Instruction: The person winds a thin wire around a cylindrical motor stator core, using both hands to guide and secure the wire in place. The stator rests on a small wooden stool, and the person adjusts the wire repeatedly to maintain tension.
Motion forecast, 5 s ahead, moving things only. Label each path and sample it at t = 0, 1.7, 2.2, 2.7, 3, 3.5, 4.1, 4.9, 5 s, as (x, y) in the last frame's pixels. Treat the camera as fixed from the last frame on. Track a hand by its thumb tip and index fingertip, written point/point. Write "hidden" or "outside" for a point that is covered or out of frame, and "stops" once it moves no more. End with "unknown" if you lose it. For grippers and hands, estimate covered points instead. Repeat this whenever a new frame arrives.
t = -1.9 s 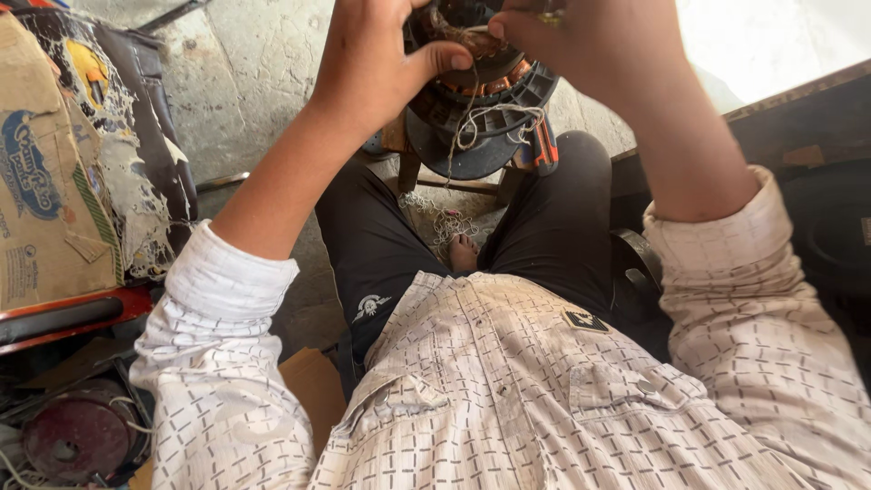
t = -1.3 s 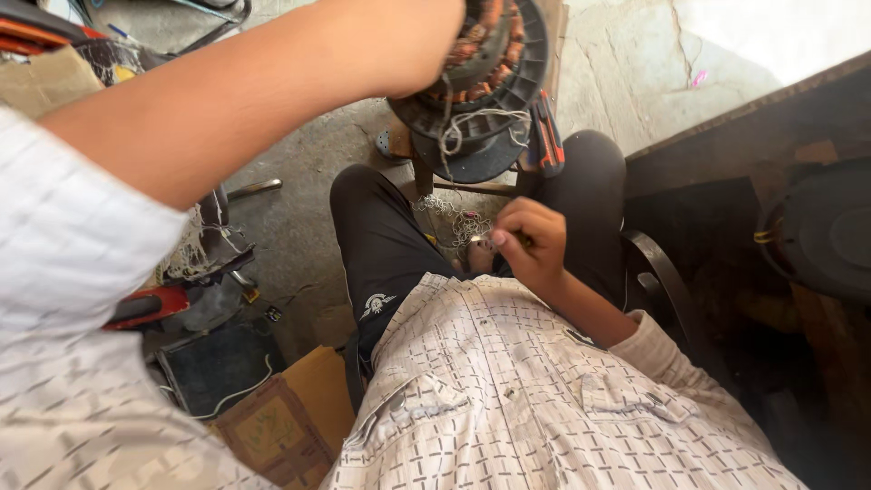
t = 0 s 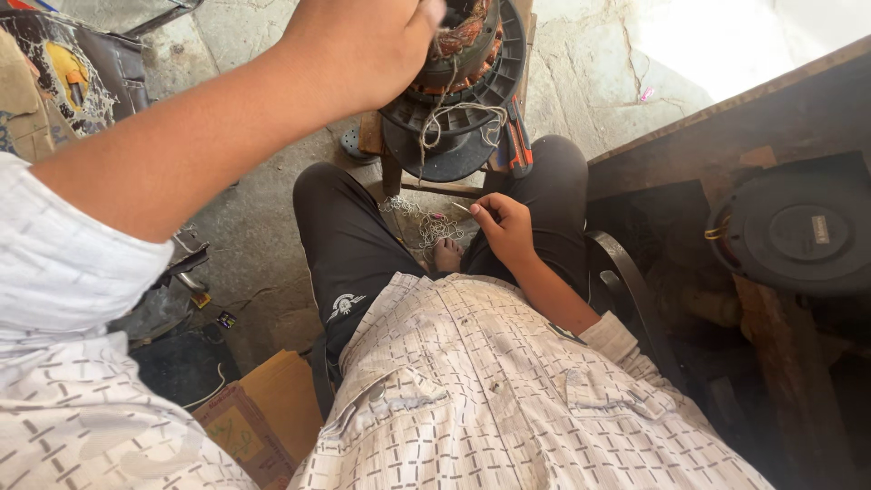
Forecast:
copper-wound motor stator: (456, 48) (454, 45) (445, 33) (462, 12) (469, 21) (438, 28) (466, 5) (450, 10) (450, 10)
thin white binding thread: (435, 116) (439, 100) (445, 109) (473, 31) (482, 24) (481, 78) (481, 69) (473, 109) (470, 113)
small yellow-handled blade tool: (476, 212) (487, 201) (497, 37) outside (522, 130) (535, 15) hidden hidden hidden
left hand: (433, 10)/(425, 15) outside/(427, 2) (444, 27)/(425, 16) (443, 3)/outside outside outside/(503, 3) (489, 17)/(490, 7) (508, 197)/(511, 189) (457, 81)/(459, 78)
right hand: (470, 202)/(475, 206) (487, 197)/(494, 199) (471, 42)/outside outside (485, 57)/(504, 56) (513, 5)/outside outside (551, 138)/(545, 150) (516, 152)/(511, 163)

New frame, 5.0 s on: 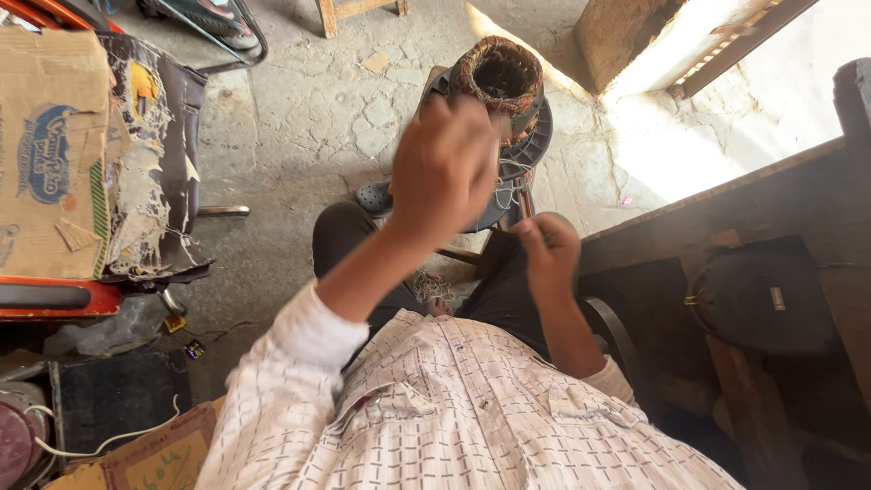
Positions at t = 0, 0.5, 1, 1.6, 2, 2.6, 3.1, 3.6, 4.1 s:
thin white binding thread: (501, 170) (494, 178) (495, 152) (500, 129) (504, 137) (515, 138) (503, 155) (489, 169) (487, 176)
small yellow-handled blade tool: hidden (497, 264) (481, 268) (501, 276) (498, 279) (527, 168) (512, 234) (510, 207) (500, 238)
left hand: (495, 143)/(497, 142) (473, 101)/(478, 96) (503, 108)/(494, 109) (506, 144)/(490, 133) (506, 146)/(499, 148) (527, 248)/(512, 226) (482, 187)/(492, 195) (486, 255)/(480, 255) (471, 228)/(467, 234)
right hand: (522, 219)/(516, 229) (484, 250)/(482, 262) (463, 260)/(467, 269) (482, 267)/(486, 275) (478, 273)/(482, 281) (515, 160)/(516, 153) (489, 235)/(494, 213) (494, 204)/(492, 199) (479, 233)/(486, 232)

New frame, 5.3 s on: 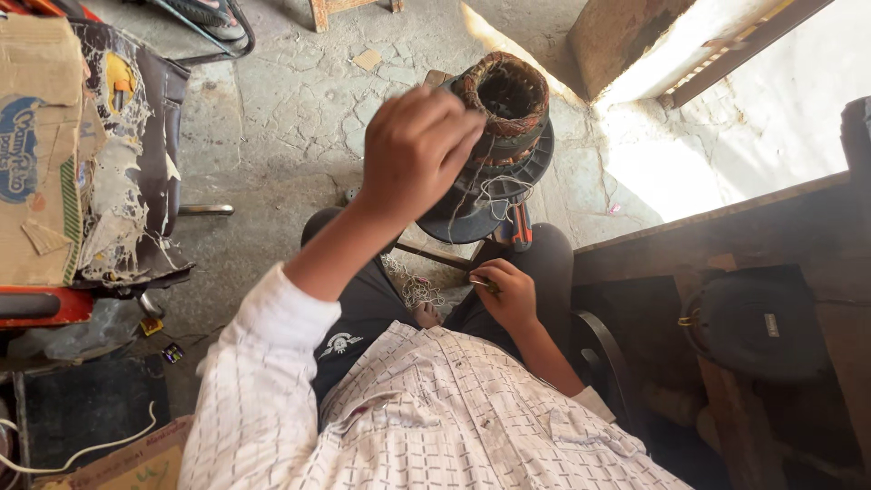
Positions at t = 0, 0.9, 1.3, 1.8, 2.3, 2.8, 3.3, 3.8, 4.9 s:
thin white binding thread: (470, 184) (465, 180) (464, 180) (462, 185) (463, 184) (466, 170) (482, 170) (482, 170) (475, 184)
small yellow-handled blade tool: (485, 283) (483, 269) (484, 267) (484, 266) (485, 265) (488, 266) hidden hidden (484, 267)
left hand: (479, 132)/(471, 129) (487, 120)/(484, 109) (497, 105)/(480, 100) (491, 108)/(478, 108) (486, 118)/(473, 99) (450, 94)/(454, 111) (489, 245)/(490, 215) (454, 224)/(463, 208) (464, 240)/(463, 233)
right hand: (471, 278)/(473, 271) (466, 268)/(470, 262) (468, 265)/(473, 262) (467, 264)/(472, 260) (466, 262)/(471, 259) (465, 259)/(471, 258) (507, 218)/(499, 229) (487, 208)/(488, 216) (469, 265)/(476, 265)

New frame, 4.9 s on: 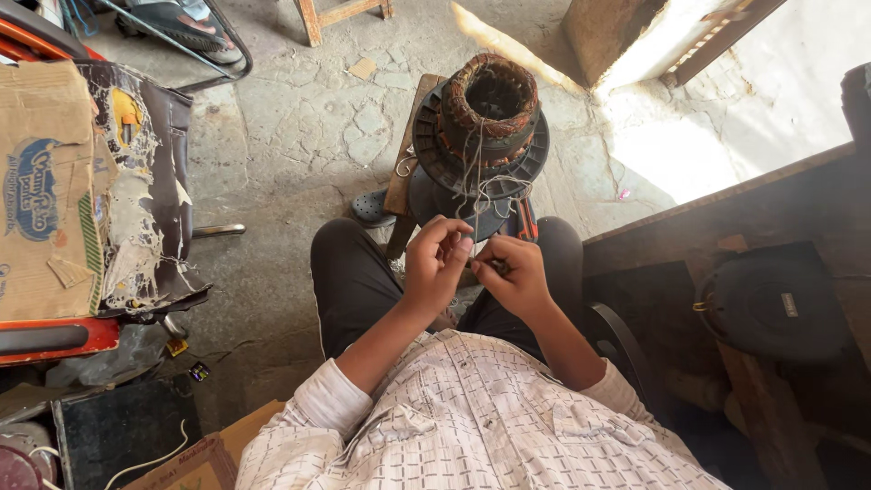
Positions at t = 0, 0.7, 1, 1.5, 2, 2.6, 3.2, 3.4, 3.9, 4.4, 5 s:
thin white binding thread: (476, 184) (480, 187) (482, 186) (482, 185) (466, 195) (461, 185) (456, 191) (457, 184) (455, 187) (453, 190) (453, 199)
small yellow-handled blade tool: (493, 265) (502, 256) (504, 259) (497, 274) (483, 289) (478, 275) (481, 267) stops
left hand: (470, 241)/(468, 234) (479, 262)/(474, 261) (483, 274)/(474, 273) (477, 256)/(474, 257) (453, 232)/(454, 229) (474, 137)/(482, 111) (474, 140)/(474, 123) (481, 125)/(479, 119) (471, 110)/(474, 113) (470, 100)/(469, 99) (465, 104)/(471, 98)
right hand: (477, 265)/(485, 264) (485, 262)/(485, 250) (487, 258)/(489, 258) (485, 276)/(486, 272) (477, 300)/(481, 290) (470, 288)/(472, 276) (464, 279)/(465, 268) (464, 278)/(466, 266) (462, 280)/(465, 267) stops

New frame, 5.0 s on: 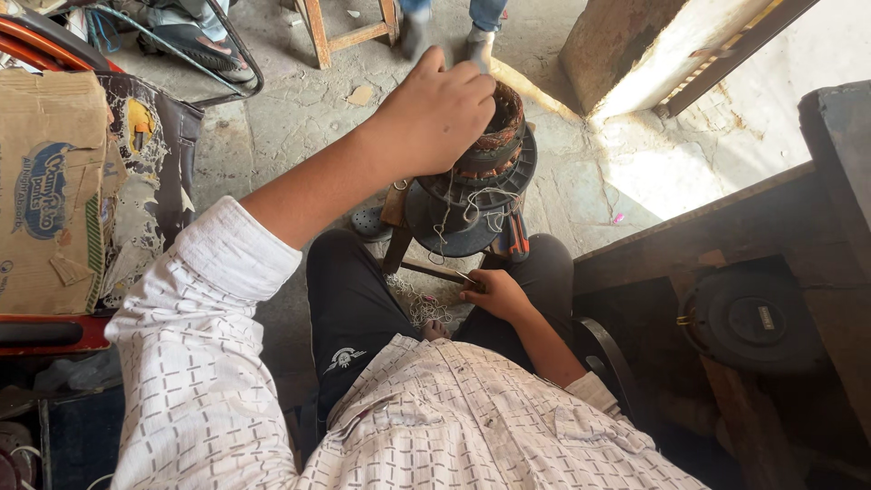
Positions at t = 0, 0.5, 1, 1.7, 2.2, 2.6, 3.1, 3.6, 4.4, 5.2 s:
thin white binding thread: (446, 211) (447, 206) (449, 209) (450, 200) (451, 192) (449, 196) (449, 191) (443, 197) (447, 167) (441, 215)
small yellow-handled blade tool: (471, 282) (470, 282) (474, 281) (474, 282) (472, 283) (467, 282) (467, 284) (464, 286) (530, 206) (476, 199)
left hand: (460, 121)/(466, 116) (466, 118)/(463, 124) (466, 124)/(473, 124) (467, 120)/(468, 120) (476, 127)/(470, 125) (469, 119)/(465, 119) (480, 126)/(467, 121) (479, 112)/(460, 122) (465, 98)/(458, 109) (472, 141)/(466, 157)
right hand: (453, 294)/(461, 288) (452, 292)/(461, 285) (455, 291)/(463, 284) (456, 294)/(464, 285) (454, 293)/(462, 285) (451, 294)/(457, 285) (451, 299)/(455, 282) (452, 296)/(457, 281) (496, 183)/(511, 163) (472, 182)/(465, 180)

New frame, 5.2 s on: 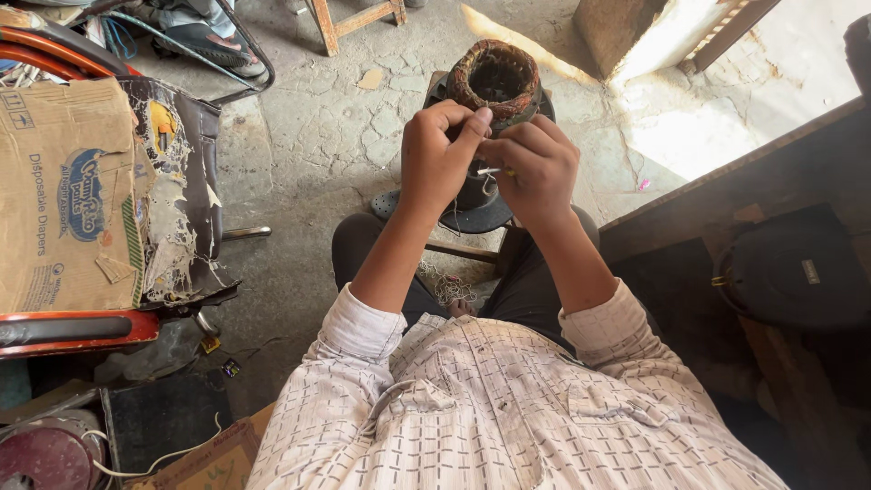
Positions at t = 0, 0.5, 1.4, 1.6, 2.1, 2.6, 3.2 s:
thin white binding thread: (460, 191) (464, 157) (466, 126) (463, 122) (458, 130) (443, 140) (474, 172)
small yellow-handled blade tool: (495, 171) (497, 170) (495, 154) stops
left hand: (487, 111)/(482, 129) (475, 119)/(471, 129) (469, 145)/(443, 163) (467, 136)/(441, 147) (455, 151)/(436, 159) (409, 177)/(410, 199) (484, 239)/(471, 242)
right hand: (490, 154)/(483, 152) (480, 154)/(484, 143) (481, 141)/(499, 98) (481, 144)/(497, 100) (481, 142)/(496, 101) (484, 143)/(501, 103) (488, 144)/(508, 99)

